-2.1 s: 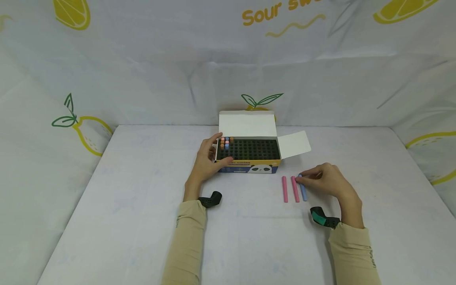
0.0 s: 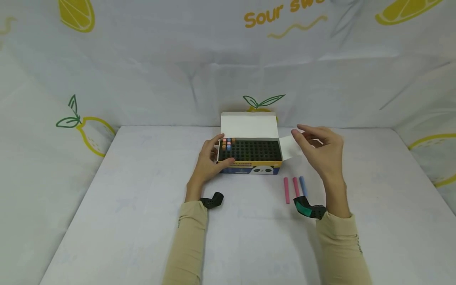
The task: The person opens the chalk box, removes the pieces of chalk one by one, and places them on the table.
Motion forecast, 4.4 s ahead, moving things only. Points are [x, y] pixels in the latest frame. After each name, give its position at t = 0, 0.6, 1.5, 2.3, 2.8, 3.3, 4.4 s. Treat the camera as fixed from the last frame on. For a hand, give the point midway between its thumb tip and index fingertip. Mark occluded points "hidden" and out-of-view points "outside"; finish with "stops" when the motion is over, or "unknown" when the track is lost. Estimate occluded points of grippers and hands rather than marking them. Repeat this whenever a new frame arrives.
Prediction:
brown chalk stick: [234, 142] [234, 142] [234, 142] [233, 141] [233, 140] [231, 141] [243, 147]
right hand: [302, 130] [255, 131] [237, 140] [238, 142] [237, 135] [236, 134] [249, 138]

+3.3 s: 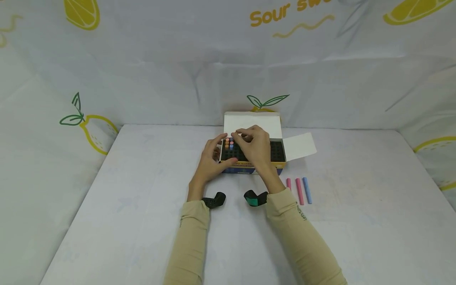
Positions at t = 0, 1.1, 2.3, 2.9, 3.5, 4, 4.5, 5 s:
brown chalk stick: [234, 141] [246, 147] [302, 168] [321, 186] [317, 189] stops
right hand: [239, 134] [253, 138] [308, 162] [325, 178] [319, 178] stops

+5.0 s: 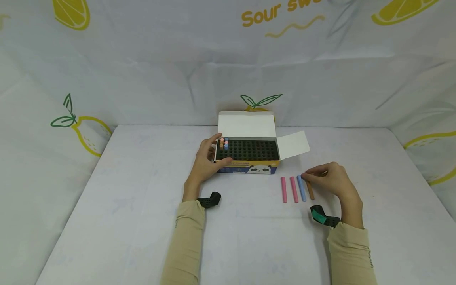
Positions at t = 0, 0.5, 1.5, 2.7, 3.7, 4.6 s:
right hand: [310, 177] [320, 166] [307, 135] [232, 144] [230, 147] [228, 142]

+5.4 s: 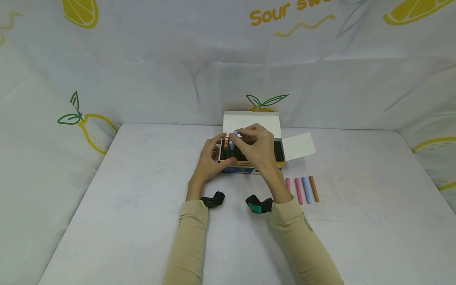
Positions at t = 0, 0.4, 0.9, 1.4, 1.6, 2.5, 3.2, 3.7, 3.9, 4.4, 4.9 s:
blue chalk stick: [234, 140] [240, 145] [251, 152] [286, 158] [304, 160] [327, 184] [325, 186] stops
right hand: [238, 134] [245, 139] [255, 149] [292, 155] [311, 156] [331, 175] [327, 174] [327, 178] [326, 178] [328, 175] [334, 164]

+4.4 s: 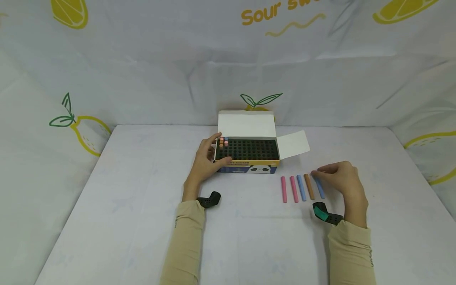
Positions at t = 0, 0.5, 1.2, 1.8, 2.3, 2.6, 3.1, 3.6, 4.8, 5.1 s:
light pink chalk stick: [226, 142] [226, 142] [226, 142] [226, 142] [226, 142] [226, 142] [226, 142] [224, 139] [230, 137] [236, 140]
right hand: [322, 173] [328, 162] [303, 137] [246, 136] [235, 143] [232, 144] [231, 144] [230, 137] [234, 130] [241, 134]

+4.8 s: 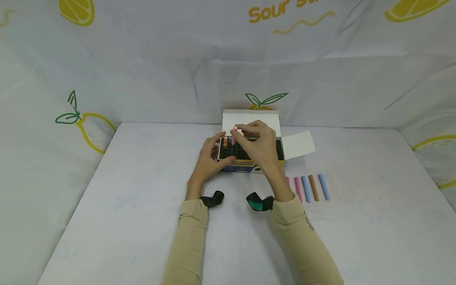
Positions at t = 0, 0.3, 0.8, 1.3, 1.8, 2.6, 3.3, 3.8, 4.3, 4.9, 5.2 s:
light pink chalk stick: [234, 136] [241, 139] [249, 147] [268, 150] [298, 151] [336, 181] [334, 185] stops
right hand: [239, 130] [246, 134] [255, 141] [273, 144] [306, 144] [340, 172] [338, 173] [337, 174] [339, 173] [341, 163] [340, 150]

